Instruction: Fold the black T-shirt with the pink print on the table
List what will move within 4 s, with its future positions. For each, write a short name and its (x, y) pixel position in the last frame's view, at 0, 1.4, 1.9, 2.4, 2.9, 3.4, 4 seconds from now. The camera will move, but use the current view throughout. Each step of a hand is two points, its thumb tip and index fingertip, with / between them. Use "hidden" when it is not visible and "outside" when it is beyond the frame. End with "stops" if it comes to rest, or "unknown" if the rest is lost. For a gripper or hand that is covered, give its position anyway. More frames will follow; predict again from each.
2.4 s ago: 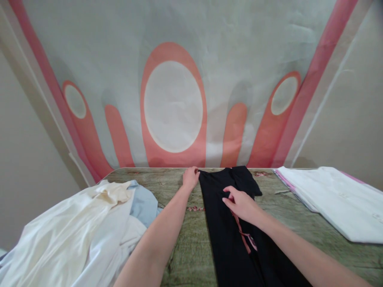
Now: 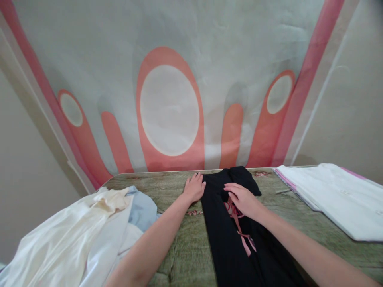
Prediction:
black T-shirt with pink print: (238, 224) (239, 225) (238, 228) (238, 226) (238, 226) (237, 229) (239, 233)
left hand: (205, 182)/(204, 176) (207, 185)/(204, 177) (204, 183)/(201, 176) (215, 191)/(209, 182) (223, 200)/(212, 184) (209, 188)/(207, 179) (206, 180)/(202, 173)
right hand: (231, 193)/(223, 191) (224, 177)/(224, 176) (216, 209)/(212, 194) (233, 189)/(230, 185) (226, 187)/(225, 179) (217, 207)/(213, 197) (215, 211)/(213, 198)

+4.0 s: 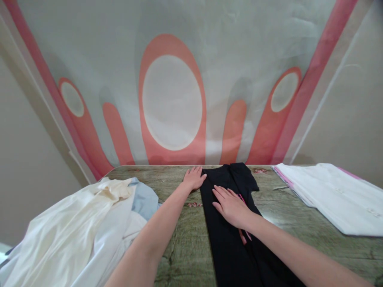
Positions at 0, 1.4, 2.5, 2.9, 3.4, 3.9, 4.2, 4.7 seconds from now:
black T-shirt with pink print: (236, 224) (235, 218) (234, 216) (236, 219) (237, 221) stops
left hand: (206, 175)/(202, 168) (235, 200)/(229, 185) (231, 200)/(228, 196) (220, 189)/(222, 183) (222, 192)/(223, 180) (230, 190)/(234, 189) (226, 189)/(232, 188) (230, 192)/(228, 192)
right hand: (214, 204)/(212, 191) (247, 170)/(243, 160) (238, 178)/(234, 176) (252, 206)/(244, 199) (249, 236)/(259, 242) (261, 240)/(263, 245) (251, 246)/(259, 252) (257, 217)/(248, 213)

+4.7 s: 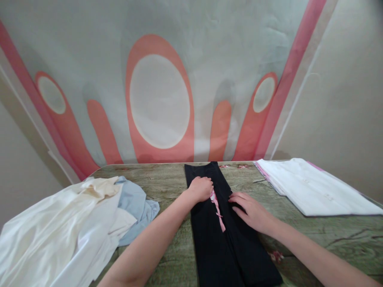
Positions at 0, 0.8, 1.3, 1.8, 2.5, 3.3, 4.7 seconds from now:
black T-shirt with pink print: (219, 214) (215, 215) (216, 216) (216, 216) (215, 216) (210, 192) (215, 190)
left hand: (214, 186)/(213, 187) (208, 179)/(210, 179) (203, 179)/(204, 179) (208, 188)/(207, 188) (244, 243)/(232, 210) (187, 192)/(187, 174) (235, 223)/(237, 205)
right hand: (236, 207)/(228, 204) (231, 218)/(231, 212) (226, 222)/(219, 205) (226, 222)/(219, 205) (235, 203)/(229, 200) (226, 220)/(223, 217) (279, 211)/(272, 203)

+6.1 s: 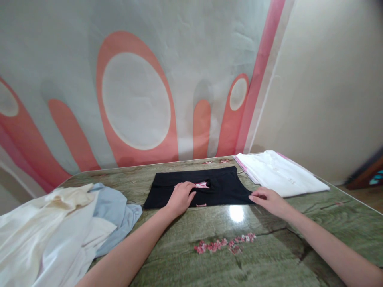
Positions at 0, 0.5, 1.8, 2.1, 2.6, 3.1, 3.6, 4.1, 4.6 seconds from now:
left hand: (196, 192)/(199, 187) (194, 192)/(196, 188) (195, 193)/(197, 188) (204, 190)/(205, 187) (209, 192)/(210, 190) (207, 186)/(208, 187) (218, 199)/(223, 192) (224, 212)/(226, 194) unknown
right hand: (251, 197)/(251, 200) (251, 199)/(253, 201) (254, 193)/(255, 195) (233, 177)/(232, 174) (229, 176)/(229, 173) (232, 174)/(230, 171) (236, 168)/(235, 165) (246, 189)/(246, 189) (253, 198)/(252, 193)

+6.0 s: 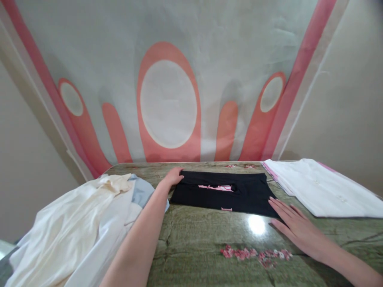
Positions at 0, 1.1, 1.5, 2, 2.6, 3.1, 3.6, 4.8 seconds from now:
black T-shirt with pink print: (221, 191) (222, 189) (223, 205) (236, 209) stops
left hand: (183, 177)/(185, 170) (195, 181)/(192, 172) (203, 230)/(192, 223) (245, 274)/(239, 270) (209, 176)/(208, 169) (207, 171)/(205, 166) (225, 179)/(226, 173) (229, 191)/(227, 175)
right hand: (274, 224)/(268, 202) (256, 221)/(258, 202) (245, 183)/(246, 176) (226, 181)/(226, 172) (225, 174)/(226, 166) (225, 170)/(226, 165) (233, 162)/(229, 161) (233, 160)/(234, 158)

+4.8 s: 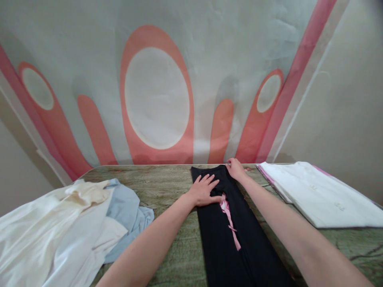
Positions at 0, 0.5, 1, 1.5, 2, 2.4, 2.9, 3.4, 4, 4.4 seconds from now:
black T-shirt with pink print: (230, 219) (230, 221) (231, 223) (231, 224) (231, 226) stops
left hand: (223, 200)/(221, 181) (221, 196)/(220, 181) (211, 185)/(210, 176) (215, 210)/(213, 194) (217, 213)/(217, 195) (218, 213)/(217, 199) (217, 213)/(218, 200) unknown
right hand: (228, 163)/(228, 161) (219, 178)/(220, 170) (224, 186)/(221, 176) (225, 191)/(223, 186) (223, 198)/(219, 196) (225, 191)/(221, 192) (225, 194)/(222, 196) (234, 186)/(229, 184) (223, 194)/(220, 193) (224, 191)/(222, 192)

